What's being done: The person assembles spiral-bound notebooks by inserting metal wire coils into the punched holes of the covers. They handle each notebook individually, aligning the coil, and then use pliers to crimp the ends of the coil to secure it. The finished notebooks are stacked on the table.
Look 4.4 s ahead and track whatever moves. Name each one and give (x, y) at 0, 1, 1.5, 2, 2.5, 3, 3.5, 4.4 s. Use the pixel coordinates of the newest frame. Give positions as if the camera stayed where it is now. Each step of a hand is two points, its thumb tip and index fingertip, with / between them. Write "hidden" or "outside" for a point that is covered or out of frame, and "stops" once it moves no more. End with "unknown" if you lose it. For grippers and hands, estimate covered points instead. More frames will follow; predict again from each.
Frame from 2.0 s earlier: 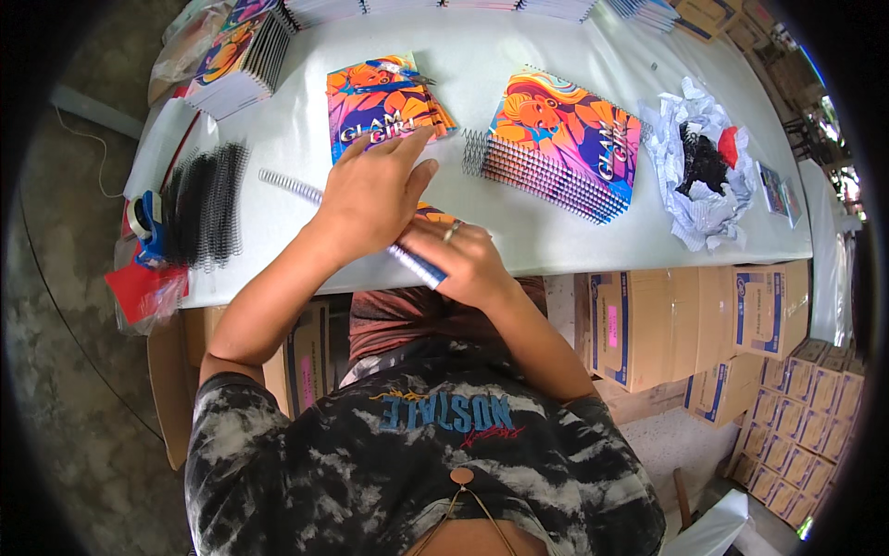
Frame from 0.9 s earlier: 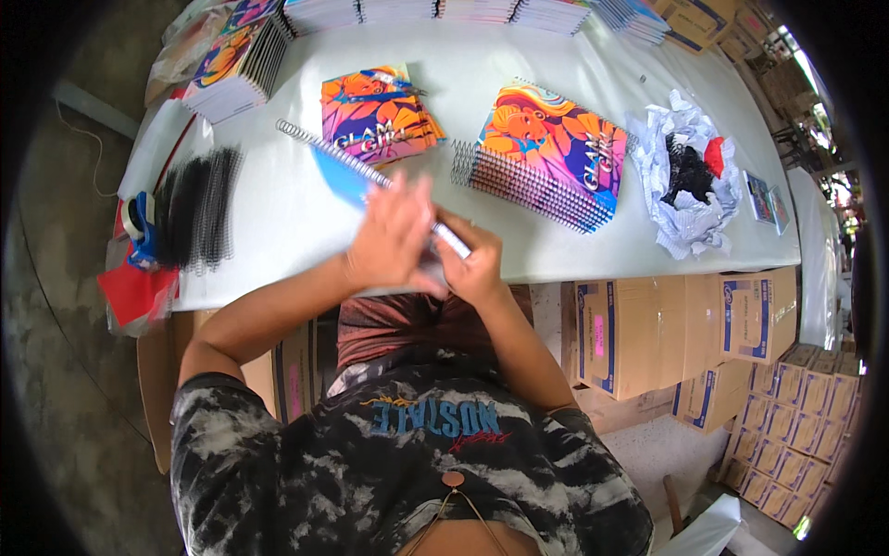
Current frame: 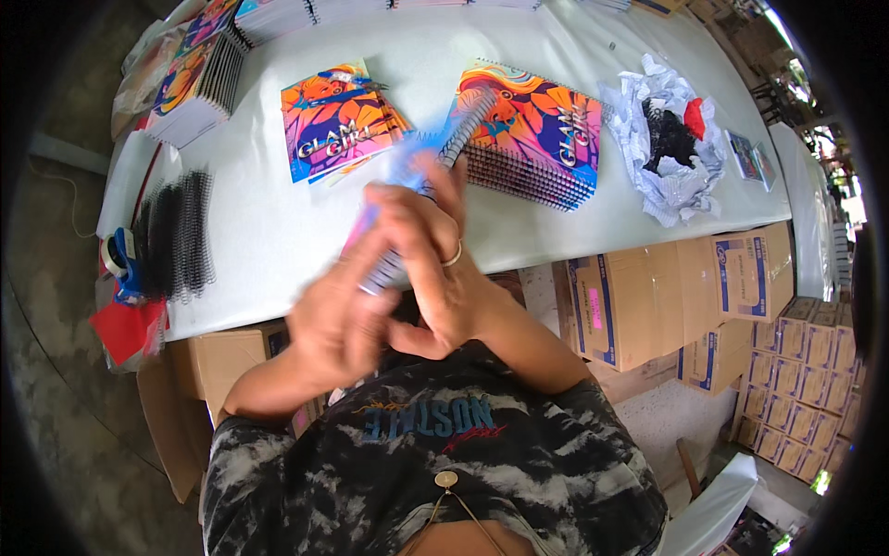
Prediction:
Glam Girl notebook: (410, 188) (544, 91) (527, 113) stops
Glam Girl notebook: (336, 121) (336, 121) (336, 121) (319, 142) (354, 194) (387, 202) (385, 208) (385, 214)
black spiral coil: (438, 164) (572, 12) (539, 71) stops
black spiral coil: hidden hidden hidden hidden (197, 233) (239, 214) (258, 205) (262, 186)
left hand: (376, 276)/(365, 207) (465, 46)/(435, 28) (448, 107)/(435, 110) (268, 173)/(275, 152) (201, 211)/(187, 215) (247, 202)/(257, 182) (282, 186)/(291, 204) (268, 200)/(277, 178)
right hand: (377, 302)/(366, 199) (672, 162)/(674, 130) (589, 164)/(594, 166) (422, 214)/(430, 169) (425, 198)/(421, 180) (452, 208)/(449, 184) (450, 213)/(444, 190) (426, 229)/(411, 198)

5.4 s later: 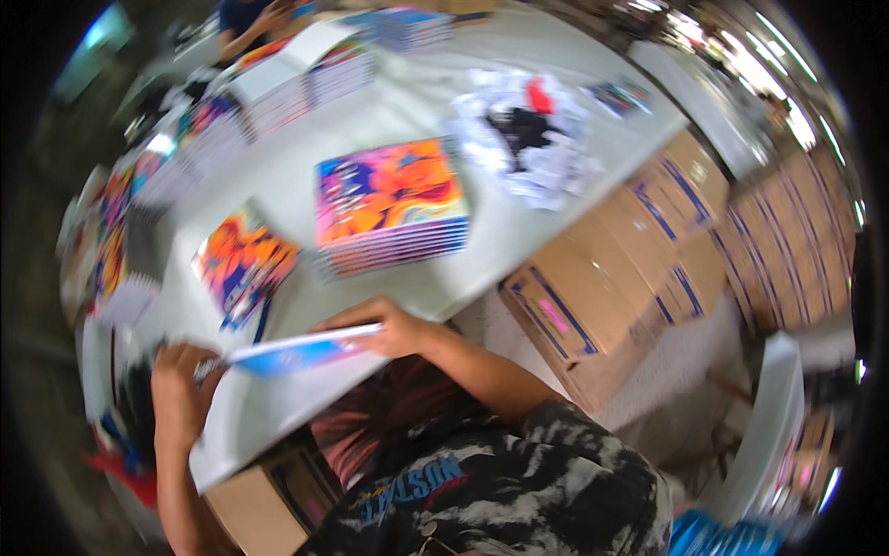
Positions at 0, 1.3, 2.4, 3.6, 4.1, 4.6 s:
Glam Girl notebook: (299, 350) (302, 377) (301, 380) (294, 370) (270, 350) (298, 371)
black spiral coil: (201, 370) (220, 375) (188, 391) (206, 371) (216, 338) (222, 371)
left hand: (219, 374)/(209, 353) (324, 422)/(251, 379) (310, 389)/(217, 338) (333, 397)/(260, 345) (355, 404)/(273, 344) (360, 381)/(295, 328)
right hand: (343, 344)/(318, 328) (342, 371)/(322, 358) (336, 360)/(313, 351) (324, 361)/(293, 354) (324, 352)/(294, 337) (323, 363)/(291, 348)

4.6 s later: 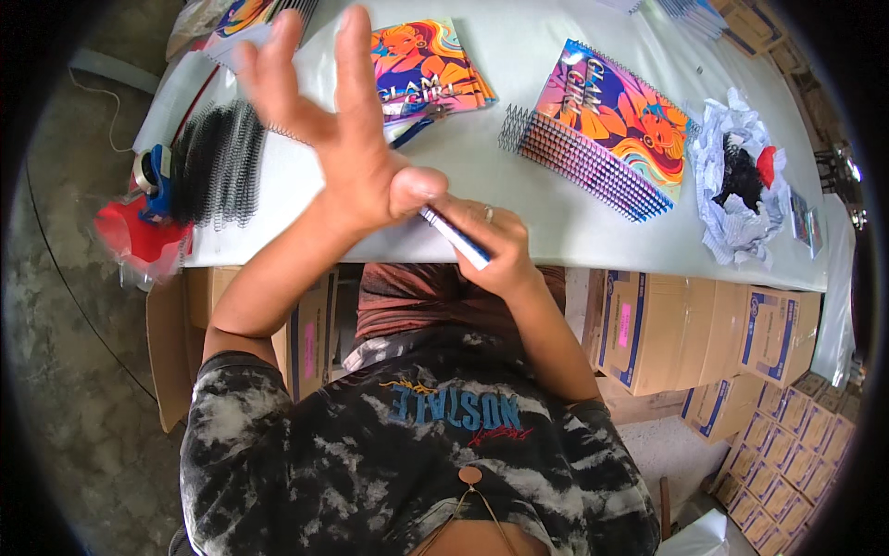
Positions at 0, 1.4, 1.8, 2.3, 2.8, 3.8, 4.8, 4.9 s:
Glam Girl notebook: (428, 215) (438, 231) (602, 51) (619, 112) stops
Glam Girl notebook: (424, 68) (424, 68) (424, 68) (424, 68) (417, 70) (418, 186) (427, 165) (424, 166)
black spiral coil: (333, 161) (495, 189) (610, 136) (585, 142) stops
blue-handled pliers: (413, 124) (413, 124) (413, 124) (413, 124) (407, 133) (470, 154) stops
left hand: (476, 266)/(465, 171) (421, 171)/(429, 157) (497, 32)/outside (461, 52)/(453, 42) (349, 102)/(366, 76) (354, 187)/(346, 150) (265, 134)/(254, 141) (277, 143)/(261, 149)
right hand: (455, 223)/(439, 187) (444, 186)/(462, 169) (715, 126)/(747, 124) (659, 185)/(701, 203) (412, 171)/(394, 156) (457, 204)/(455, 187) (473, 187)/(468, 157) (472, 185)/(467, 155)

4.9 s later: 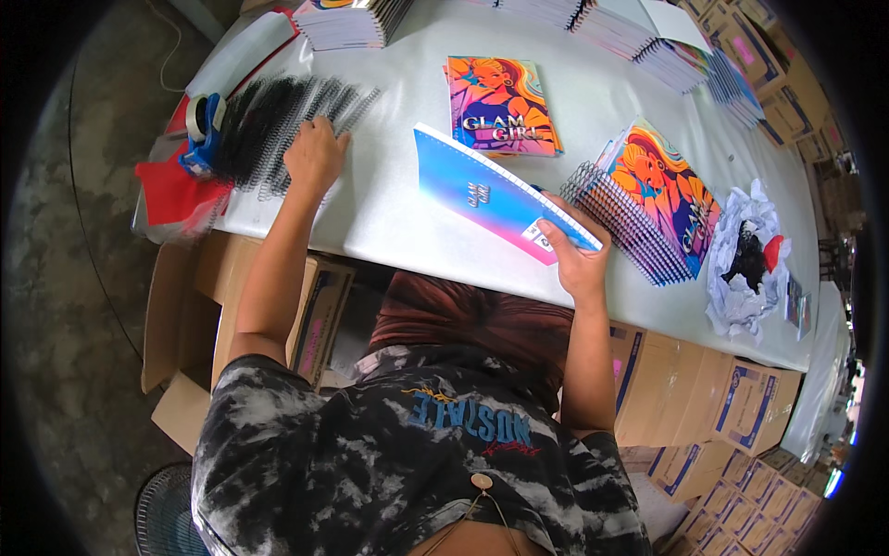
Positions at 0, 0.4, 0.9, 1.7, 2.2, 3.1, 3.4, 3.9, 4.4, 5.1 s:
Glam Girl notebook: (496, 196) (503, 197) (509, 192) (510, 200) (523, 197) (517, 196) (511, 214) (486, 243) stops
black spiral coil: hidden (301, 139) (368, 134) (365, 160) (391, 129) (386, 118) (385, 135) (360, 143) (367, 154) (389, 149)
left hand: (345, 130)/(326, 130) (323, 125)/(310, 128) (391, 114)/(407, 125) (420, 103)/(401, 135) (441, 131)/(447, 109) (427, 137)/(445, 115) (426, 153)/(447, 117) (430, 218)/(400, 121) (410, 239)/(350, 130) (464, 230)/(429, 138)
right hand: (539, 226)/(542, 198) (545, 227)/(547, 198) (552, 222)/(556, 193) (549, 231)/(548, 206) (553, 230)/(555, 205) (547, 236)/(547, 208) (540, 243)/(540, 214) (509, 266)/(515, 237) (499, 264)/(500, 238) (498, 271)/(503, 239)

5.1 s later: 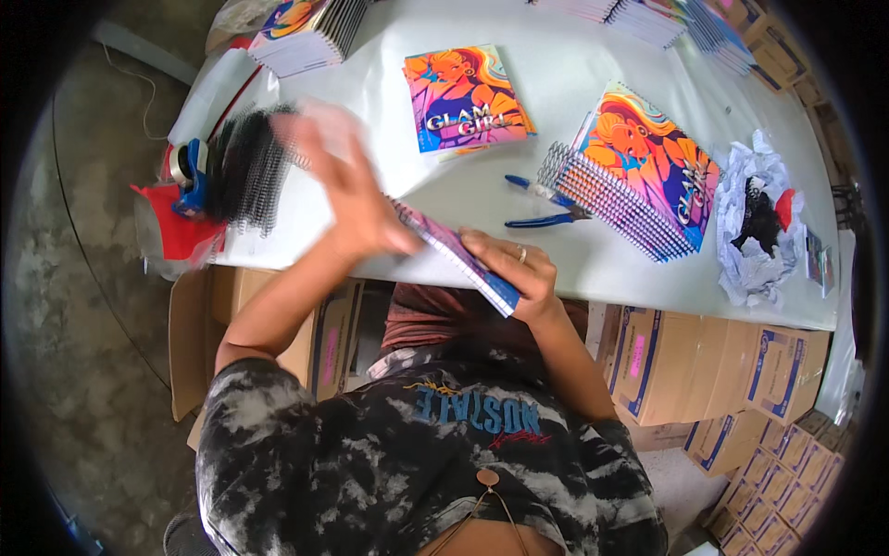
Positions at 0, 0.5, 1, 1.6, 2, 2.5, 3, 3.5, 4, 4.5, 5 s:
Glam Girl notebook: (447, 250) (475, 233) (482, 230) (478, 226) (501, 197) (482, 279) (694, 157) (665, 154) (658, 143) stops
Glam Girl notebook: (465, 97) (465, 97) (465, 97) (465, 97) (465, 97) (465, 97) (465, 97) (465, 97) (466, 86) (453, 218) (487, 216)
black spiral coil: (333, 172) (381, 162) (406, 169) (407, 187) (507, 177) (543, 237) (728, 107) (680, 110) stops
left hand: (435, 231)/(371, 151) (452, 314)/(442, 228) (482, 299)/(458, 194) (502, 284)/(489, 189) (423, 269)/(424, 196) (480, 223)/(486, 210) (640, 78)/(601, 39) (599, 113)/(580, 127) (443, 148)/(450, 109) (346, 189)/(344, 173) (305, 133)/(313, 124)
right hand: (478, 266)/(475, 234) (493, 248)/(494, 215) (485, 244)/(482, 208) (478, 249)/(473, 205) (433, 317)/(443, 183) (499, 238)/(518, 226) (755, 240)/(760, 221) (708, 223)/(710, 211) (680, 238)/(711, 237) (516, 248)/(501, 221) (537, 244)/(542, 214)

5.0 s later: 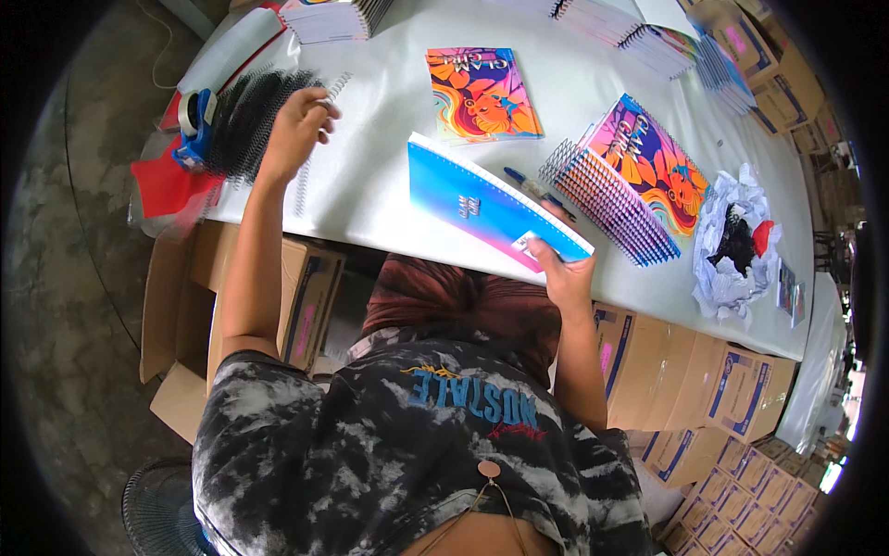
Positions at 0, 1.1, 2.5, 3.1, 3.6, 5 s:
Glam Girl notebook: (489, 206) (481, 211) (449, 241) (453, 246) (474, 244) (479, 199)
black spiral coil: (311, 136) (345, 152) (321, 160) (327, 163) (366, 148) (407, 120)
left hand: (325, 103)/(332, 96) (398, 152)/(415, 120) (400, 197)/(334, 86) (435, 259)/(390, 152) (443, 295)/(431, 206) (492, 130)/(461, 131)
right hand: (531, 237)/(539, 211) (528, 239)/(522, 215) (486, 268)/(488, 242) (479, 264)/(485, 236) (492, 252)/(495, 227) (511, 223)/(509, 194)

